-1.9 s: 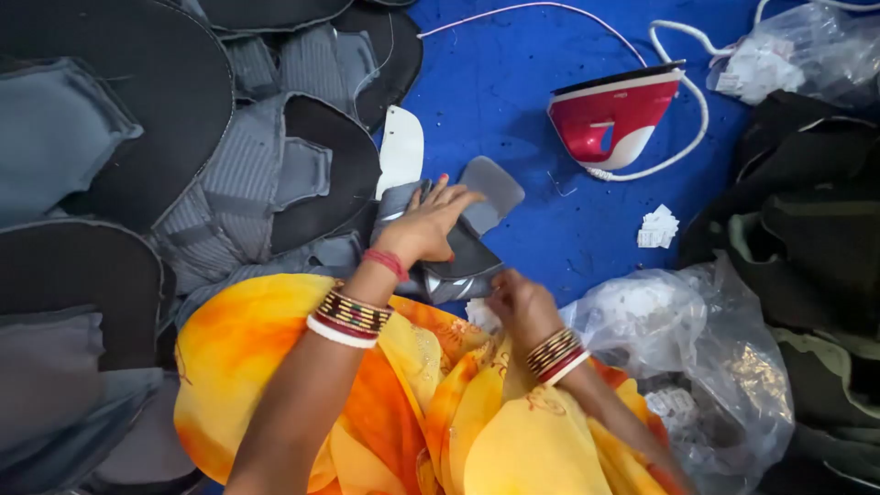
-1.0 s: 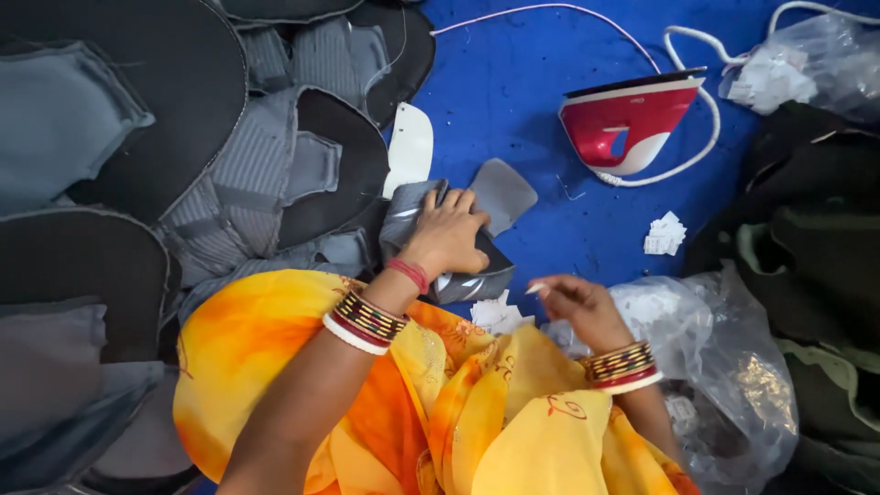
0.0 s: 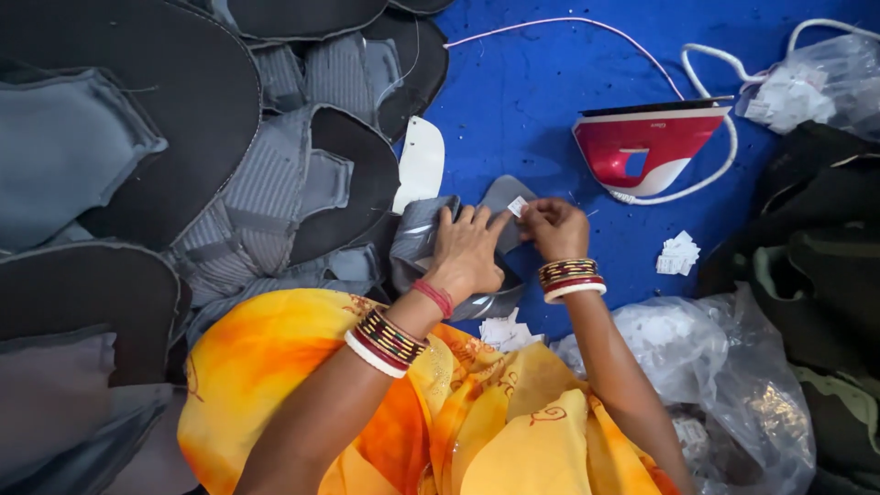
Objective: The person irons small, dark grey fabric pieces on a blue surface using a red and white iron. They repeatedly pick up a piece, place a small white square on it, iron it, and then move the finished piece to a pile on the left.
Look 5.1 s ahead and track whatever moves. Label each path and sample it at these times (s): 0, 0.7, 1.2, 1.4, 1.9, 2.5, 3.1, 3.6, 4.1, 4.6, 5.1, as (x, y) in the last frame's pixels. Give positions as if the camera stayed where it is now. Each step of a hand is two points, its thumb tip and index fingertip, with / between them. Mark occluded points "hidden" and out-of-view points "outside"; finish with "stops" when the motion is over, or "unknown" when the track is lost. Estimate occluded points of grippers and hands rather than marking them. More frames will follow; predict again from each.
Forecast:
red and white iron: (646, 148) (646, 148) (594, 177) (563, 209) (547, 217) (544, 214) (569, 83) (605, 148) (628, 147) stops
dark grey fabric shoe upper: (83, 357) (83, 357) (83, 357) (83, 357) (83, 357) (83, 357) (83, 357) (83, 357) (250, 224) (500, 191) (454, 283)
left hand: (496, 271)/(507, 212) (503, 265)/(507, 202) (507, 267)/(508, 201) (507, 267)/(508, 201) (498, 261)/(497, 237) (504, 251)/(488, 203) (498, 215)/(501, 200) outside outside (479, 197)/(465, 156) (529, 255)/(529, 216)
right hand: (529, 209)/(526, 209) (587, 208)/(628, 206) (584, 157)/(615, 170) (523, 196)/(571, 197) (517, 192)/(558, 189) (512, 201)/(548, 201) (552, 89)/(587, 87) (598, 169)/(609, 160) (625, 187)/(676, 168) (478, 269)/(531, 207) (476, 291)/(468, 255)

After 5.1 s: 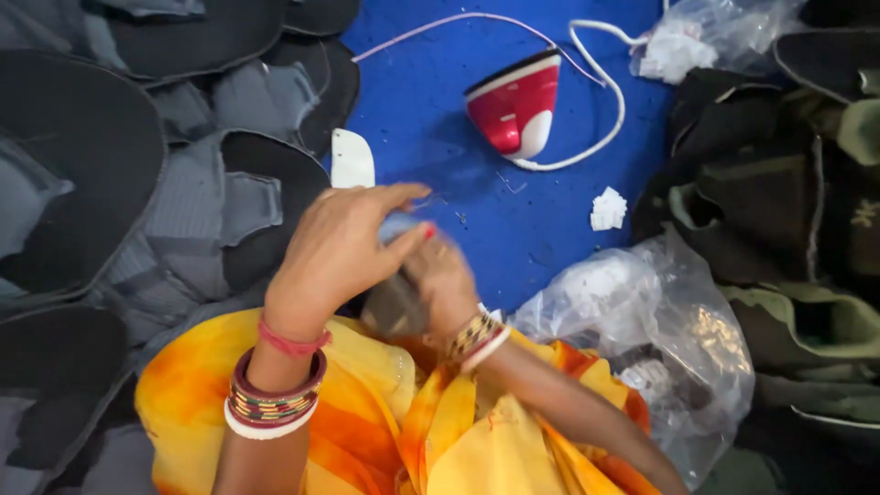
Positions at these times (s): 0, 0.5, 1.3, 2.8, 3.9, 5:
dark grey fabric shoe upper: (396, 275) (424, 266) (423, 268) (422, 263) (426, 268) (431, 277)
small white square label: hidden hidden hidden hidden (653, 364) (551, 277)
left hand: (430, 224)/(430, 190) (450, 288)/(438, 195) (455, 287)/(440, 203) (460, 286)/(451, 224) (465, 288)/(452, 237) (468, 282)/(444, 244)
right hand: (413, 276)/(395, 242) (616, 324)/(620, 317) (640, 378)/(643, 374) (620, 400)/(622, 380) (650, 368)/(666, 379) (553, 285)/(538, 268)

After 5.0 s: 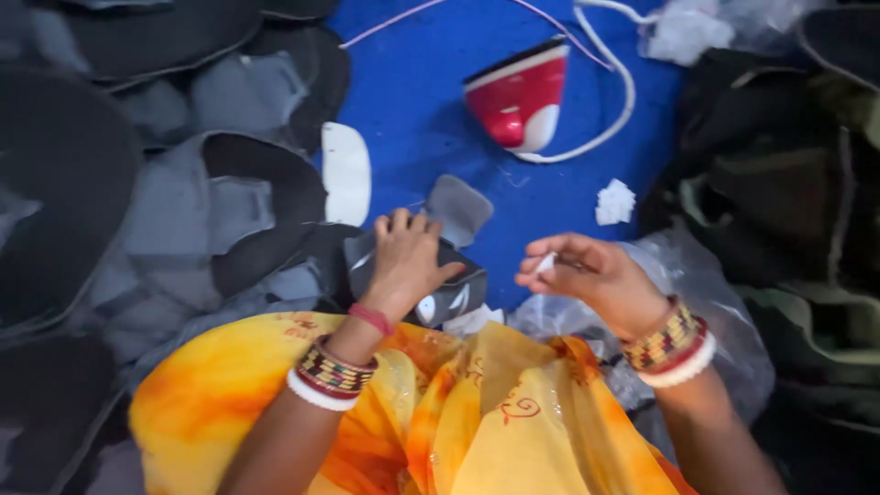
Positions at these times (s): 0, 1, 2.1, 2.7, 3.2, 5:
red and white iron: (518, 99) (518, 99) (518, 99) (508, 124) (485, 183) (527, 110)
small white square label: (546, 264) (466, 211) (457, 201) (456, 199) (456, 199) hidden
left hand: (460, 267)/(434, 228) (463, 273)/(440, 221) (465, 270)/(448, 205) stops
right hand: (548, 273)/(532, 254) (470, 208)/(463, 203) (465, 193)/(469, 187) (497, 122)/(532, 121) (453, 180)/(486, 161) (528, 130)/(542, 112)

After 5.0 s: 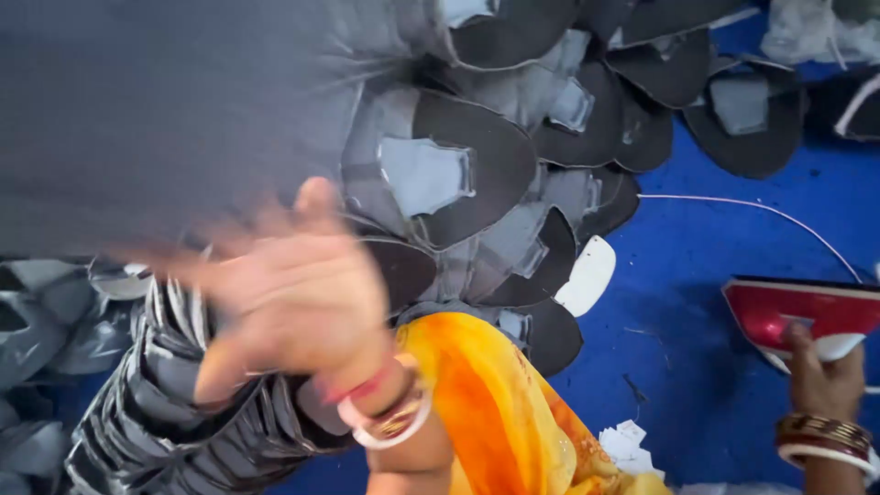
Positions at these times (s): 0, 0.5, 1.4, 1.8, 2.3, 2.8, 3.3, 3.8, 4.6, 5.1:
red and white iron: (804, 316) (840, 332) (819, 317) (819, 317) (819, 317) (819, 317) (819, 317) (819, 317) (797, 313) (733, 332)
dark grey fabric shoe upper: (378, 282) (434, 307) (659, 332) (634, 358) (632, 361) (629, 362) (626, 358) (618, 359) (628, 368) (623, 364)
small white square label: hidden hidden hidden hidden outside outside (699, 359) (686, 335) stops
left hand: (439, 236)/(401, 183) (401, 280)/(410, 267) (664, 333)/(667, 330) (667, 380)/(666, 352) (664, 389)/(669, 368) (665, 389)/(669, 367) (660, 388)/(659, 364) (660, 391)/(676, 332) (669, 394)/(677, 335) (672, 395)/(665, 347)
right hand: (795, 334)/(820, 327) (826, 346)/(847, 349) (613, 348)/(671, 333) (686, 364)/(688, 335) outside outside (703, 372)/(700, 366) (685, 344)/(696, 340) (787, 306)/(820, 320) (699, 309)/(742, 320)

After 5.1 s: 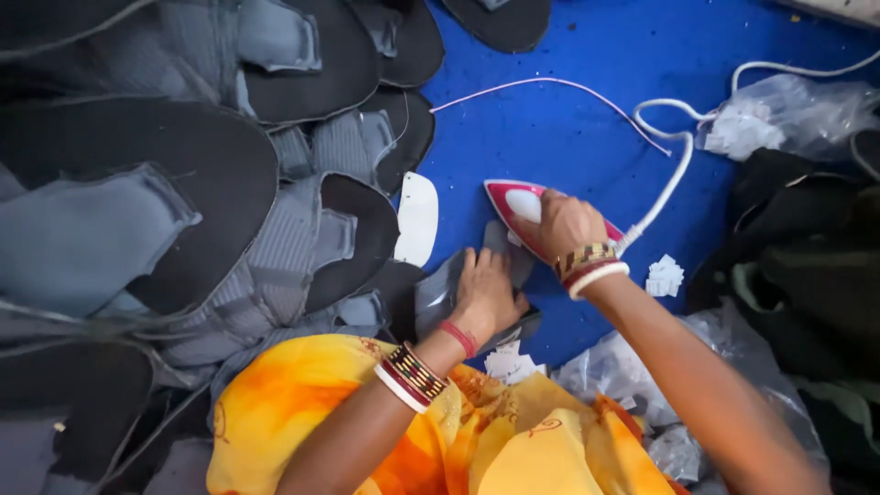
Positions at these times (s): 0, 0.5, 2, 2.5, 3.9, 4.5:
red and white iron: (543, 223) (527, 246) (601, 151) stops
dark grey fabric shoe upper: hidden hidden hidden (118, 202) (478, 292) (482, 283)
left hand: (524, 298)/(503, 258) (529, 308)/(515, 268) outside (230, 140)/(218, 90) (496, 323)/(509, 290) (502, 304)/(514, 273)
right hand: (511, 215)/(547, 206) (501, 241)/(531, 228) (588, 177)/(608, 155) (589, 175)/(604, 162) (517, 272)/(506, 238) (638, 408)/(641, 398)

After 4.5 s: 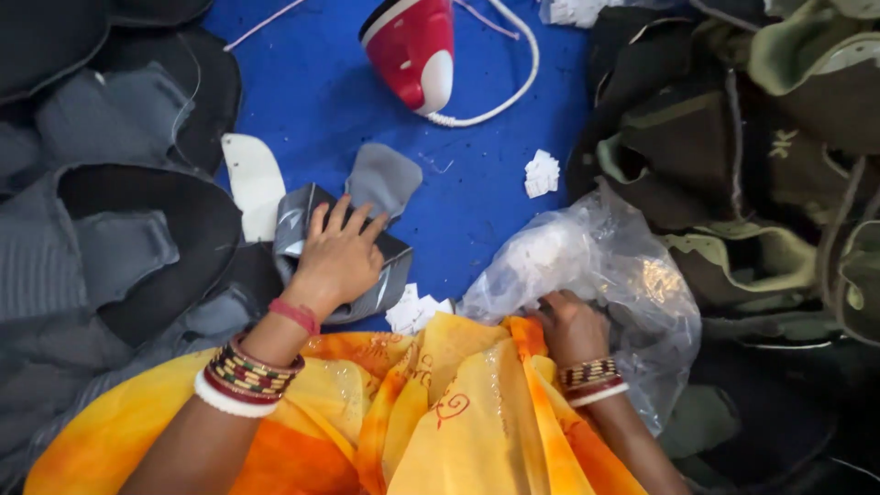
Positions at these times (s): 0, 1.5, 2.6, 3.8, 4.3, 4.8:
red and white iron: (411, 52) (411, 52) (406, 144) (379, 167) (405, 29) (424, 89)
dark grey fabric shoe upper: (346, 237) (351, 248) (343, 245) (342, 250) (314, 221) hidden
left hand: (374, 252)/(380, 215) (387, 247)/(378, 181) (384, 239)/(373, 183) (406, 268)/(367, 235) (283, 186)/(291, 159) outside
right hand: (534, 309)/(536, 298) (398, 168)/(404, 158) (362, 150)/(404, 130) (344, 159)/(385, 140) (399, 59)/(420, 43) (423, 117)/(436, 85)

